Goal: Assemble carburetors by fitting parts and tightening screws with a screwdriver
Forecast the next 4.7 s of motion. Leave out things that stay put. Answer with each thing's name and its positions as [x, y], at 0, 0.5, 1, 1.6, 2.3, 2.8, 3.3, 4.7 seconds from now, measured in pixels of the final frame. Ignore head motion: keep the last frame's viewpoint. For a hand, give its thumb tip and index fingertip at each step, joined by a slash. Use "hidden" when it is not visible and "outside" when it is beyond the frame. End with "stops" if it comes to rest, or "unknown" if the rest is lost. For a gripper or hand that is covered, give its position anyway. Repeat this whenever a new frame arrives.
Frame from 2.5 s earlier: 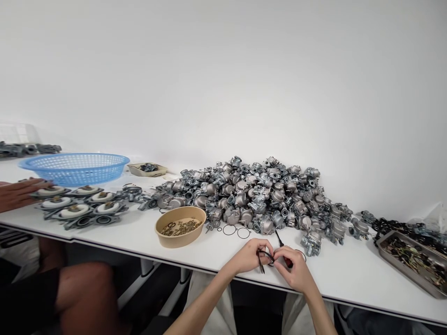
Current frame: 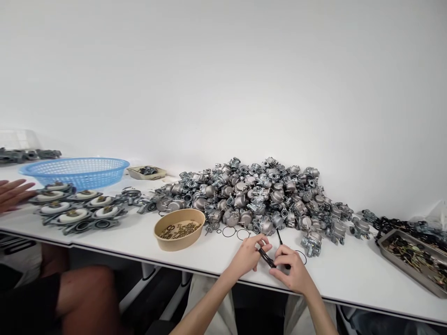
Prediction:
bunch of black rubber O-rings: [267, 258] [275, 253] [276, 259] [274, 260] [276, 263] [274, 262] [275, 260] [273, 257]
left hand: [268, 244]/[268, 247] [275, 256]/[272, 257] [274, 257]/[268, 269] [275, 255]/[273, 261] [276, 264]/[270, 268] [277, 270]/[268, 268] [278, 269]/[272, 265] [275, 249]/[268, 260]
right hand: [267, 270]/[272, 273] [277, 253]/[278, 259] [278, 257]/[277, 260] [277, 262]/[273, 257] [276, 264]/[274, 268] [275, 262]/[279, 275] [274, 262]/[277, 272] [274, 253]/[274, 258]

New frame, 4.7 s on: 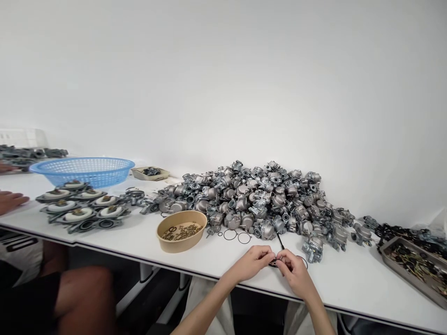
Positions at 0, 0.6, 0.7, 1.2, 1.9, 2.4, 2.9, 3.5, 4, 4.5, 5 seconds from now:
left hand: [277, 254]/[269, 265] [279, 259]/[270, 265] [279, 258]/[269, 264] [277, 255]/[268, 265] [276, 254]/[266, 264] [275, 255]/[271, 263] [272, 263]/[272, 259] [270, 266]/[272, 263] stops
right hand: [276, 258]/[275, 263] [276, 259]/[277, 264] [275, 260]/[276, 264] [278, 256]/[281, 270] [278, 256]/[281, 273] [276, 260]/[276, 266] stops

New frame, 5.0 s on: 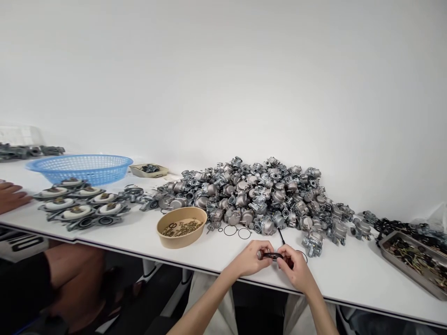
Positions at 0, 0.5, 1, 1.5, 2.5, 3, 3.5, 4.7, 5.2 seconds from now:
left hand: [269, 261]/[272, 259] [271, 260]/[271, 259] [271, 260]/[270, 261] [273, 261]/[270, 262] [277, 259]/[271, 263] [277, 258]/[272, 262] [277, 259]/[274, 262] [275, 248]/[269, 260] [274, 245]/[268, 255]
right hand: [277, 256]/[277, 259] [276, 259]/[277, 259] [276, 260]/[277, 263] [274, 265]/[276, 267] [273, 261]/[273, 269] unknown

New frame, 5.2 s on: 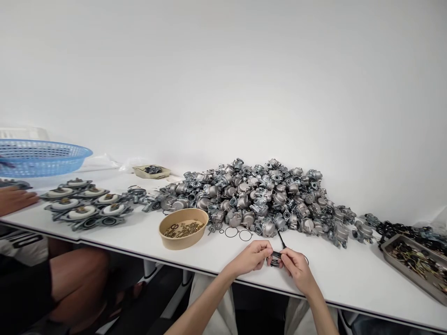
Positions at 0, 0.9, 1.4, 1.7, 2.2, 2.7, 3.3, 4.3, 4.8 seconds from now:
bunch of black rubber O-rings: [276, 259] [275, 259] [274, 259] [271, 256] [267, 252] [267, 250] stops
left hand: [275, 247]/[269, 257] [279, 249]/[269, 264] [276, 246]/[263, 258] [272, 242]/[260, 251] [266, 235]/[258, 247] [266, 233]/[258, 245] [267, 256]/[268, 241] [267, 243]/[267, 240] [267, 243]/[264, 240]
right hand: [280, 253]/[279, 264] [279, 254]/[275, 263] [277, 256]/[269, 256] [273, 264]/[270, 267] [272, 256]/[266, 248] [260, 251]/[260, 249] [269, 247]/[269, 252] [271, 250]/[266, 260] [269, 252]/[265, 253]

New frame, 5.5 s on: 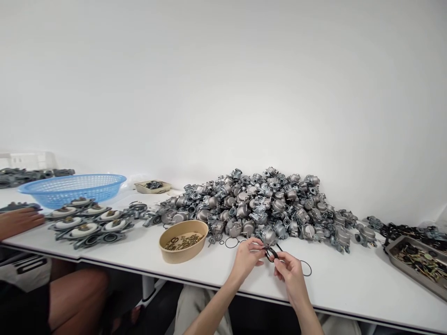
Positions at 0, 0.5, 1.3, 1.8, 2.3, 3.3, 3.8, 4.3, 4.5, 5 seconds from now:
left hand: [269, 250]/[263, 246] [269, 248]/[261, 244] [270, 248]/[265, 248] [270, 251]/[263, 246] [273, 250]/[267, 248] [271, 252]/[267, 249] [271, 258]/[275, 246] [271, 252]/[269, 251] [270, 254]/[268, 249] [269, 251]/[271, 251]

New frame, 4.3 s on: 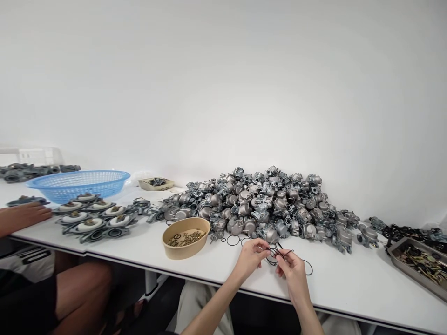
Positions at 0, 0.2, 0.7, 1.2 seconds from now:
right hand: [275, 253]/[275, 253] [277, 250]/[274, 252] [279, 250]/[276, 252] [269, 254]/[269, 264]

